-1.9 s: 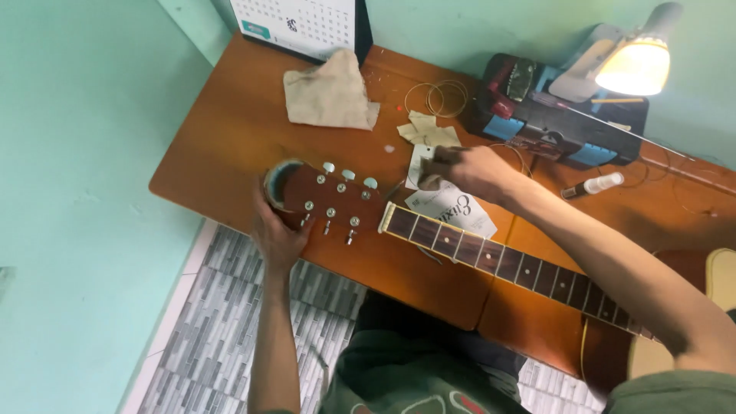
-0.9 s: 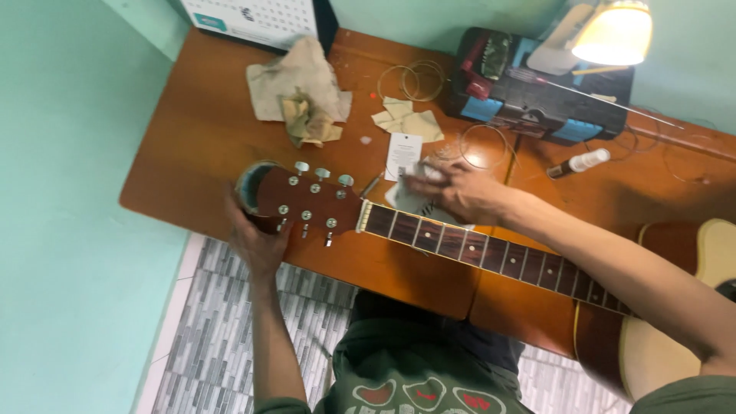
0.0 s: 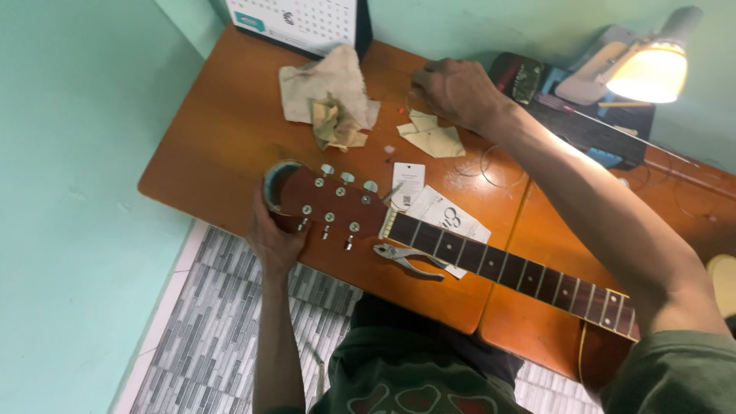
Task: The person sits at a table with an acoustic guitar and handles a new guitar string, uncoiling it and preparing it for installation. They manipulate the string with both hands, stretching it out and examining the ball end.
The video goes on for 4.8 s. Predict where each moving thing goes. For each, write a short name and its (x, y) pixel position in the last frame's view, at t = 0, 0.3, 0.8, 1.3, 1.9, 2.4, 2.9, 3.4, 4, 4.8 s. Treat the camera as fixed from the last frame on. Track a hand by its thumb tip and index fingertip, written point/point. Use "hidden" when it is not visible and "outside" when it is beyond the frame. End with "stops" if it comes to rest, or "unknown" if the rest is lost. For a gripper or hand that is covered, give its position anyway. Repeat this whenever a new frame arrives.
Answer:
left hand: (316, 212)/(261, 180) (317, 211)/(264, 180) (320, 211)/(266, 179) (315, 214)/(272, 176) (315, 215)/(275, 177) stops
right hand: (415, 87)/(426, 84) (446, 124)/(436, 66) (526, 193)/(523, 168) (483, 223)/(468, 183) (479, 225)/(467, 194) (477, 224)/(470, 182) (482, 195)/(486, 190) (483, 194)/(480, 194) (483, 181)/(475, 179) (483, 190)/(476, 189)

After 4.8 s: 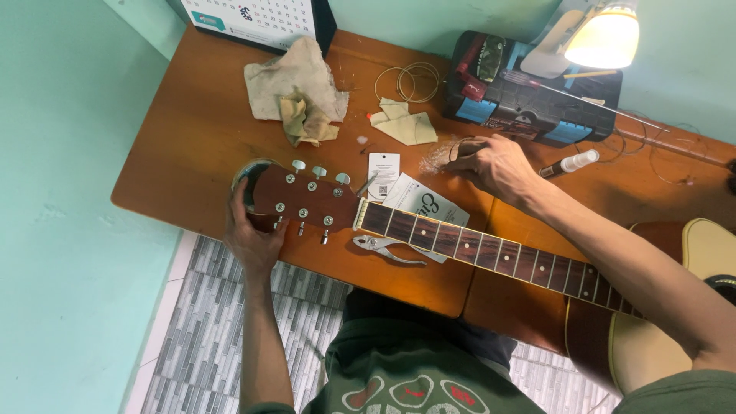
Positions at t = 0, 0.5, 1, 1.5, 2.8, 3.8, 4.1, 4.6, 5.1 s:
small pale yellow cloth: (404, 123) (404, 123) (404, 123) (404, 123) (377, 142) (467, 171) (489, 140) (484, 142) (498, 150)
coiled guitar string: (469, 158) (464, 154) (471, 161) (428, 132) stops
right hand: (455, 172)/(448, 171) (448, 166)/(443, 164) (488, 191)/(480, 181) (471, 213)/(460, 189) (403, 171)/(384, 150) (454, 104)/(463, 140) (483, 112)/(478, 125) (486, 168)/(489, 159) (413, 131)/(405, 120)

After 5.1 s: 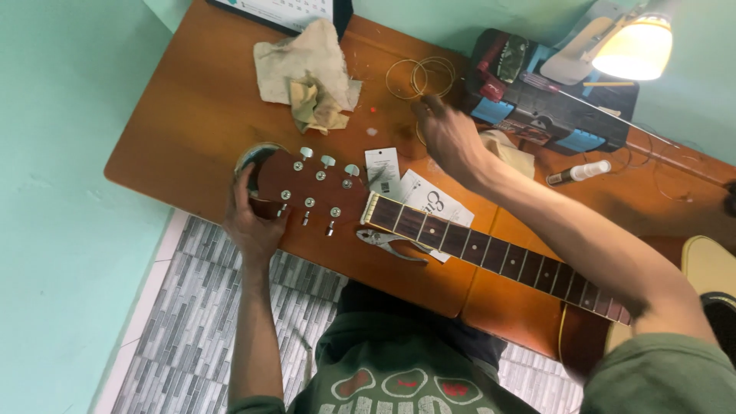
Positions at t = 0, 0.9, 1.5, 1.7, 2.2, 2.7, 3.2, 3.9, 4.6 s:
thick bronze guitar string coil: (435, 77) (455, 107) (502, 196) (502, 196) (501, 200) (549, 179) (540, 360) (494, 386) (476, 384)
coiled bronze guitar string: (432, 79) (452, 104) (476, 180) stops
thin coiled guitar string: (406, 79) (448, 102) (446, 173) stops
left hand: (292, 197)/(252, 165) (296, 194)/(250, 166) (293, 199)/(254, 165) (297, 194)/(253, 164) (296, 197)/(255, 163) (269, 214)/(208, 189) (425, 313)/(427, 292) (471, 365)/(469, 353) (462, 369)/(457, 330)
right hand: (426, 127)/(419, 115) (463, 86)/(454, 92) (508, 162)/(496, 152) (521, 192)/(511, 189) (496, 221)/(498, 218) (582, 173)/(576, 178) (573, 354)/(572, 351) (514, 381)/(528, 370) (501, 384)/(509, 366)

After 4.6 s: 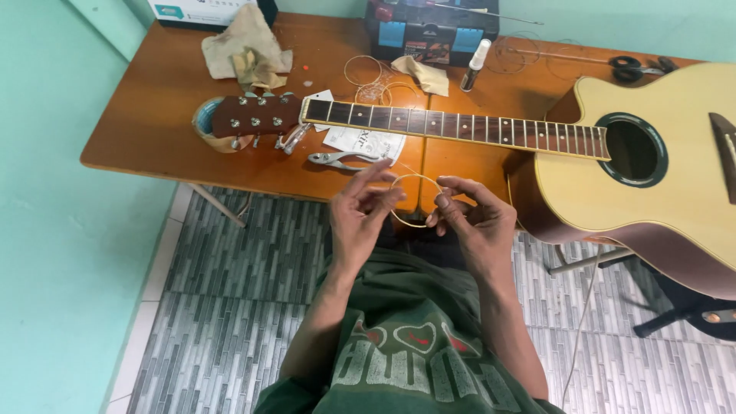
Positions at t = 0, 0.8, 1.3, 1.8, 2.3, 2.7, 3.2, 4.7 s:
thick bronze guitar string coil: (415, 200) (419, 198) (424, 209) (438, 206) (449, 205) (445, 220) (428, 229) (418, 198)
left hand: (401, 193)/(389, 165) (397, 193)/(399, 181) (397, 212)/(413, 198) (414, 206)/(429, 202) (428, 208)/(443, 204) (421, 207)/(432, 202) (423, 211)/(429, 213) (394, 192)/(414, 213)
right hand: (440, 200)/(442, 182) (441, 211)/(459, 167) (442, 204)/(452, 181) (457, 188)/(463, 182) (451, 190)/(448, 193) (467, 200)/(476, 173) (456, 209)/(458, 181) (446, 207)/(445, 200)

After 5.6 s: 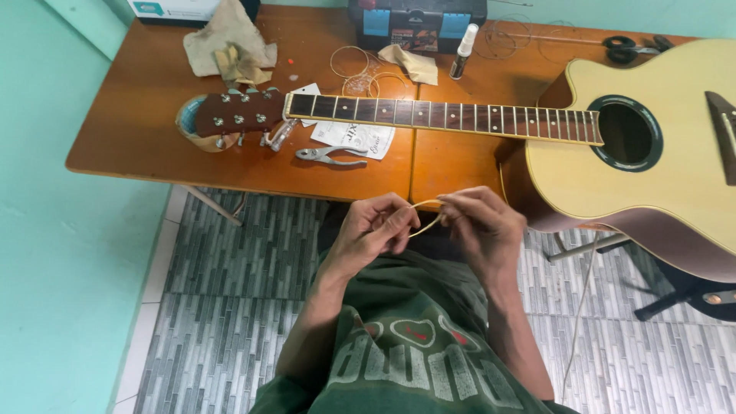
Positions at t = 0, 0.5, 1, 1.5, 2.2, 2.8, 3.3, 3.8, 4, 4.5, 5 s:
thick bronze guitar string coil: (422, 216) (410, 186) (422, 205) (424, 222) (424, 200) (417, 237) (408, 201) (422, 199) (423, 203) (421, 234) (431, 209)
left hand: (411, 209)/(415, 229) (390, 191)/(401, 191) (405, 197)/(420, 203) (406, 206)/(418, 212) (409, 198)/(423, 201) (413, 215)/(420, 233) (388, 192)/(398, 195) (408, 199)/(417, 194) (399, 195)/(411, 192) (411, 219)/(420, 222) (372, 182)/(422, 201)
right hand: (442, 205)/(439, 199) (452, 203)/(448, 189) (418, 233)/(415, 195) (438, 206)/(436, 201) (421, 215)/(416, 188) (431, 230)/(423, 212) (454, 202)/(456, 185) (431, 215)/(427, 180) (418, 268)/(408, 218) (427, 224)/(429, 191) (459, 191)/(456, 186)

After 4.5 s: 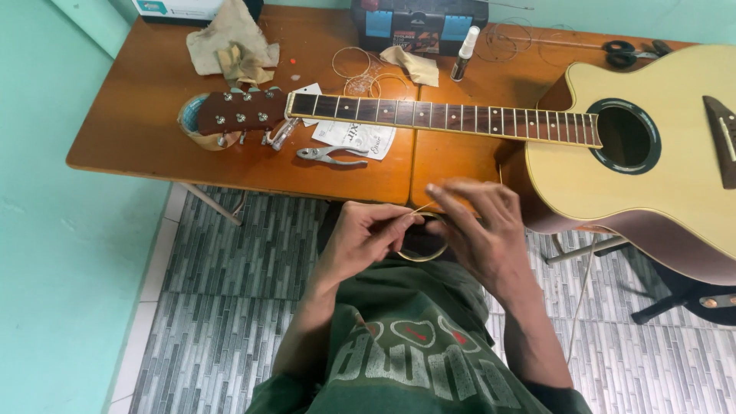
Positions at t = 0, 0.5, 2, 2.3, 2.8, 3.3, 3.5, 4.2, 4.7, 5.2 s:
thick bronze guitar string coil: (421, 235) (430, 210) (422, 198) (420, 201) (426, 214) (405, 203) (403, 209) (408, 216) (406, 234) (406, 213)
left hand: (410, 219)/(420, 223) (372, 183)/(421, 202) (405, 196)/(419, 212) (397, 190)/(410, 211) (407, 202)/(414, 225) (389, 194)/(398, 199) (382, 196)/(393, 195) (393, 200)/(403, 199) (402, 216)/(411, 221) (392, 198)/(401, 197)
right hand: (426, 225)/(429, 192) (459, 192)/(455, 187) (400, 243)/(432, 185) (399, 249)/(426, 191) (456, 194)/(446, 203) (487, 191)/(477, 195) (470, 204)/(460, 195) (450, 211)/(458, 169) (458, 213)/(455, 204) (461, 232)/(457, 210)

